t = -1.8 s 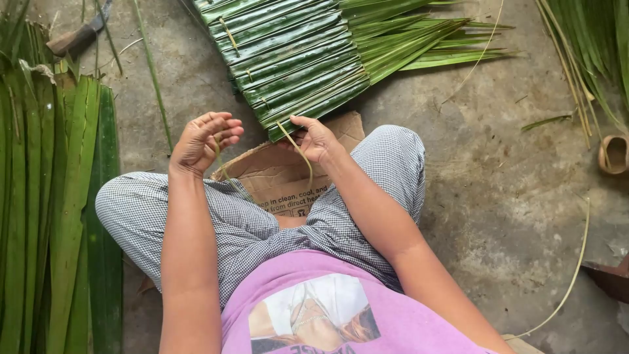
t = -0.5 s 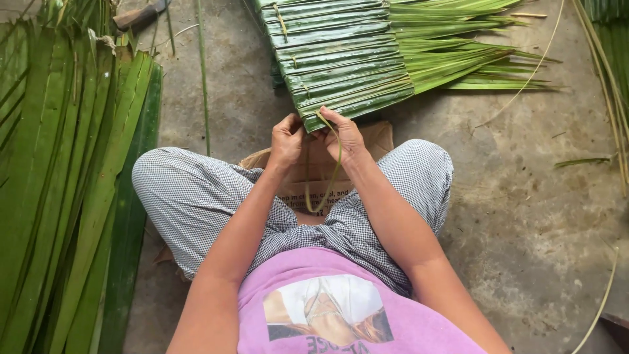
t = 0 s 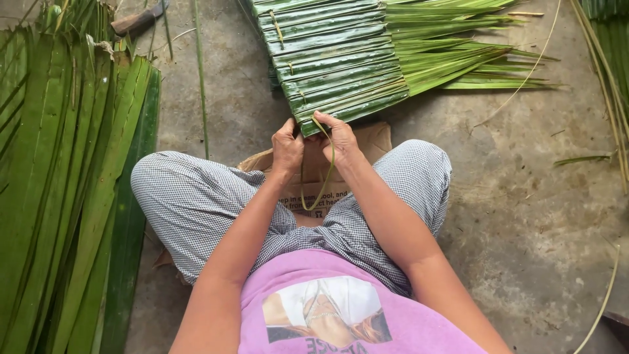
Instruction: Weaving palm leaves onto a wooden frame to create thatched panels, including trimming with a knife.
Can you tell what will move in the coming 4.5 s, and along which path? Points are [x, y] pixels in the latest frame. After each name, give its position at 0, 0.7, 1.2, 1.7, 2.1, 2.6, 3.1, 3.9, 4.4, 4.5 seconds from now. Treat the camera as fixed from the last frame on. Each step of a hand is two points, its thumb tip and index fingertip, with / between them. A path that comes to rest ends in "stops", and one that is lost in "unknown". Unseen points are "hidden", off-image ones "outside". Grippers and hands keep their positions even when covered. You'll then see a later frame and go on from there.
thin green binding strip: [318, 198] [314, 199] [312, 197] [309, 183] [293, 167] [293, 165] [271, 160] [293, 149] [330, 150] [310, 112]
left hand: [306, 130]/[307, 129] [306, 131]/[309, 133] [313, 130]/[312, 135] [312, 126]/[314, 130] [310, 126]/[306, 134] [293, 132]/[293, 128] [311, 117]/[315, 112] [315, 120]/[315, 120] [296, 86]/[293, 81] [290, 76]/[285, 62]

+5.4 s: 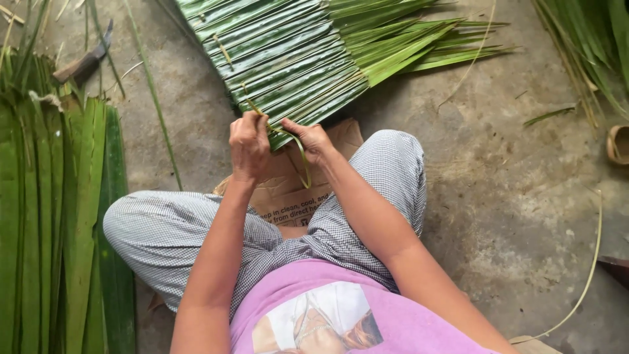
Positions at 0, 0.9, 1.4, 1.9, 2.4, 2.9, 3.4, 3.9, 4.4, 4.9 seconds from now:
thin green binding strip: [304, 159] [269, 123] [271, 130] [227, 84] [239, 84] [235, 71] [331, 108] [357, 90] [369, 110] [351, 181]
thatched palm leaf panel: [300, 55] [293, 46] [293, 43] [296, 62] [299, 61] [295, 55] [296, 52] [295, 56] stops
left hand: [266, 116]/[264, 120] [255, 109]/[259, 99] [274, 128]/[269, 129] [209, 57]/[212, 64] [211, 71]/[219, 58] [265, 123]/[265, 103] [272, 121]/[287, 109] [279, 123]/[280, 106] [277, 126]/[275, 113] [274, 126]/[279, 120]
right hand: [282, 121]/[289, 122] [279, 120]/[284, 125] [277, 121]/[282, 128] [280, 126]/[277, 128] [284, 125]/[278, 124] [281, 119]/[281, 127] stops

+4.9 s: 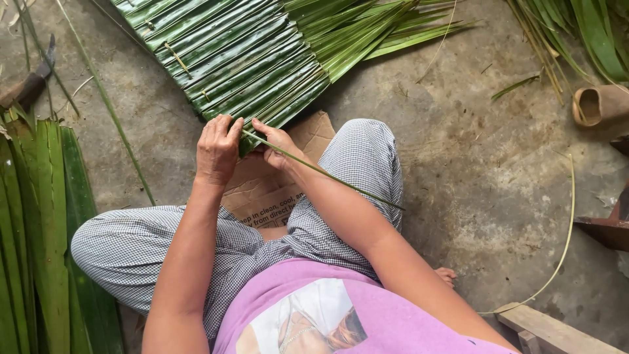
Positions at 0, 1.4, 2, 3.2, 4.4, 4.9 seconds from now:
thin green binding strip: [322, 172] [332, 149] [275, 103] [229, 122] [263, 102] [250, 80]
thatched palm leaf panel: [253, 53] [252, 63] [243, 62] [245, 67] [202, 67] [202, 67]
left hand: [237, 126]/[241, 118] [232, 122]/[232, 101] [258, 117]/[258, 126] [238, 80]/[234, 99] [252, 111]/[242, 122] [227, 85]/[226, 99]
right hand: [252, 115]/[252, 127] [255, 117]/[253, 126] [245, 128]/[248, 134] [252, 138]/[250, 139] [278, 96]/[279, 82] [284, 93]/[284, 79]

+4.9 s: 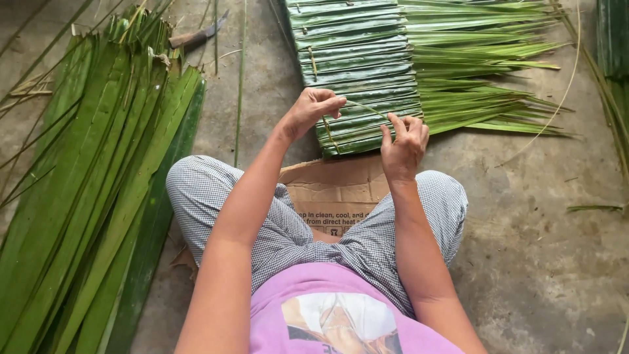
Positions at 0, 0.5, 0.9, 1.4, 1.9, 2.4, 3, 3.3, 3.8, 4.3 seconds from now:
thin green binding strip: [362, 105] [388, 146] [365, 140] [386, 117] [392, 103] [377, 96] [368, 94] [363, 92] stops
left hand: [345, 102]/[339, 112] [311, 129]/[316, 125] [327, 154]/[336, 159] [319, 151]/[329, 153] [324, 149]/[332, 149] [315, 147]/[319, 149] [320, 149]/[320, 148] stops
right hand: [382, 126]/[388, 115] [400, 98]/[404, 90] [406, 105]/[407, 101] [370, 131]/[376, 128] [377, 134]/[378, 135] [380, 131]/[382, 134] [368, 134]/[370, 136] [371, 130]/[372, 132] [367, 131]/[367, 133] [364, 137]/[367, 140]

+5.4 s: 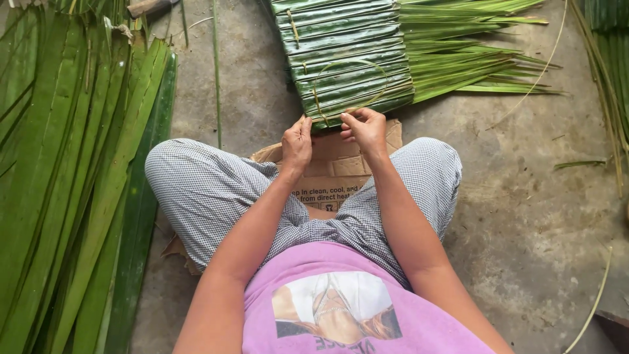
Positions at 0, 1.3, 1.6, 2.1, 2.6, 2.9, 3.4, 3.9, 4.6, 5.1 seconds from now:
thin green binding strip: [362, 62] [333, 104] [338, 104] [374, 91] [316, 98] [309, 83] [282, 72] [276, 74] [301, 87] [324, 45]
left hand: [309, 118]/[308, 114] [321, 110]/[325, 91] [334, 101]/[338, 86] [364, 94]/[350, 91] [321, 48]/[318, 50] [296, 46]/[303, 52] outside/[244, 2] outside [257, 17]/[270, 36] [325, 58]/[310, 51]
right hand: [343, 115]/[348, 112] [343, 104]/[342, 97] [339, 109]/[336, 104] [409, 83]/[406, 88] [370, 94]/[364, 131] [357, 102]/[321, 120] [340, 101]/[325, 107] [343, 105]/[328, 110] [336, 109]/[325, 112] [325, 114]/[323, 116]

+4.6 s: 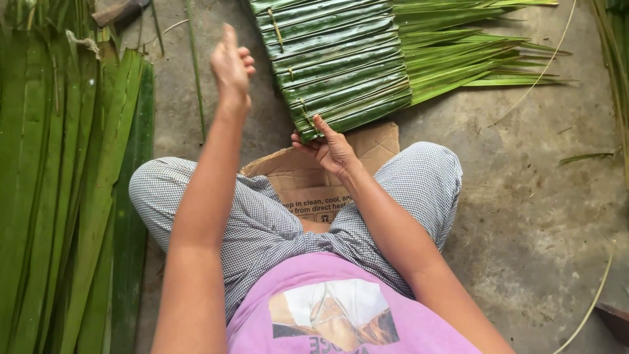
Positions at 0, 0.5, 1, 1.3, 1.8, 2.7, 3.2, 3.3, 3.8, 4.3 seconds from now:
thin green binding strip: [280, 98] [301, 52] [303, 52] [287, 53] [268, 49] [243, 113] [213, 160] [198, 167] [203, 166] [203, 159]
left hand: [224, 29]/[241, 46] [302, 67]/[287, 58] [290, 67]/[297, 79] [278, 68]/[286, 78] [268, 70]/[252, 61] [287, 120]/[288, 120] [295, 117]/[293, 122] [298, 116]/[295, 120] [306, 115]/[304, 115] [293, 121]/[292, 119]
right hand: [317, 120]/[307, 123] [308, 125]/[306, 126] [306, 121]/[308, 130] [304, 121]/[308, 129] [311, 111]/[307, 123] stops

